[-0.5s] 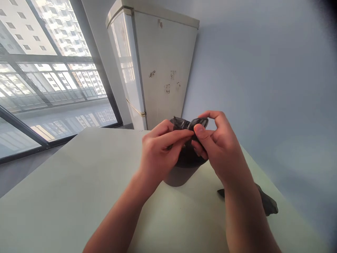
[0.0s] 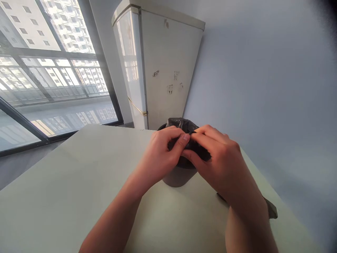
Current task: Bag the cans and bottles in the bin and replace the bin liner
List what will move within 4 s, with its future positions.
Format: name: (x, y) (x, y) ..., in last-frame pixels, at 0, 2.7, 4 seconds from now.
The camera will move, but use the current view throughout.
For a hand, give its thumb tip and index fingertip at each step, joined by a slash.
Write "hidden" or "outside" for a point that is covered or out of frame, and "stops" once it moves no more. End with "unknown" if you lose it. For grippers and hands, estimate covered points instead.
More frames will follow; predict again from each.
filled black trash bag: (184, 144) outside (298, 214)
black bin liner: (269, 209) hidden (230, 238)
right hand: (188, 144)/(189, 148) outside unknown

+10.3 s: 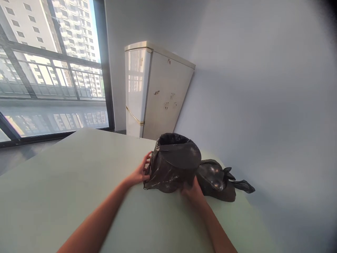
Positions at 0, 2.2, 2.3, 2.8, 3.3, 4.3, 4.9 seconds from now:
filled black trash bag: (217, 181) (217, 181) (217, 181) (217, 181) (217, 181) (193, 182) (168, 174)
mauve plastic bin: (173, 169) (173, 169) (173, 169) (174, 155) (201, 146) (206, 148) (206, 148)
black bin liner: (173, 162) (169, 168) (168, 167) (175, 148) (204, 139) (212, 143) (212, 143)
right hand: (179, 188)/(184, 170) (157, 149)/(160, 148) (168, 148)/(167, 153) (187, 155)/(184, 156) (211, 143)/(208, 142) (203, 182)/(204, 185) (185, 159)/(180, 160)

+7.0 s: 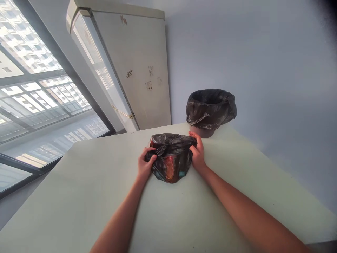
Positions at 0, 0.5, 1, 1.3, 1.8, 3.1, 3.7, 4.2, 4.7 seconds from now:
filled black trash bag: (171, 157) (166, 157) (168, 156) (169, 157) (168, 159) (168, 159) (171, 164) (171, 162) (169, 164)
orange soda can: hidden hidden hidden hidden hidden hidden hidden (157, 158) (136, 150)
left hand: (156, 153)/(156, 151) (145, 151)/(148, 153) (138, 150)/(133, 152) (139, 151)/(142, 152) (146, 166)/(143, 171) (153, 164)/(161, 157) (164, 178)/(175, 167) (158, 164)/(156, 152) (140, 153)/(130, 153)
right hand: (191, 147)/(191, 135) (182, 152)/(175, 149) (194, 145)/(193, 147) (192, 144)/(190, 143) (195, 141)/(192, 142) unknown

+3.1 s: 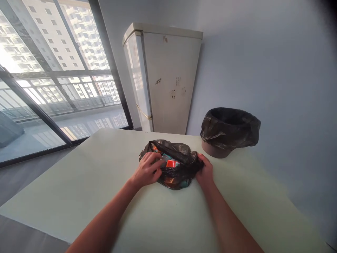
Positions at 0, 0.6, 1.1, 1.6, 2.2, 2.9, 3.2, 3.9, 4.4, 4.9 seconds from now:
filled black trash bag: (172, 164) (173, 169) (174, 168) (172, 170) (172, 170) (173, 171) (163, 158) stops
orange soda can: hidden hidden (162, 160) (146, 147) (144, 151) (146, 159) (151, 158) (165, 181) (168, 178) (171, 181)
left hand: (157, 164)/(165, 160) (163, 181)/(177, 175) (162, 165)/(163, 154) (149, 150)/(140, 147) (137, 144)/(146, 145) (140, 157)/(150, 147) (150, 164)/(151, 149) (168, 210)/(165, 168) (168, 199)/(170, 167) (170, 200)/(172, 171)

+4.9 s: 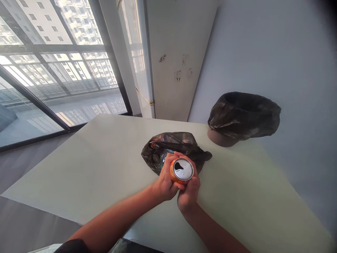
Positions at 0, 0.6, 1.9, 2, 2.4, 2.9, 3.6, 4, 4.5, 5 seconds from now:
orange soda can: (182, 171) (184, 170) (168, 157) (169, 157) (168, 155) (170, 157) (175, 156) (180, 155) (176, 152) (175, 156)
left hand: (183, 190)/(182, 159) (184, 190)/(185, 162) (154, 154)/(168, 151) (154, 154)/(169, 151) (161, 156)/(171, 151) (170, 165)/(167, 152) (176, 166)/(173, 150) (173, 152)/(177, 145) (179, 158)/(169, 146) (181, 163)/(168, 152)
right hand: (195, 176)/(180, 158) (193, 169)/(180, 160) (172, 168)/(176, 156) (171, 167)/(175, 157) (174, 165)/(177, 154) (179, 164)/(177, 153) (183, 161)/(173, 157) (190, 151)/(180, 151) (187, 153)/(185, 150) (186, 155)/(185, 155)

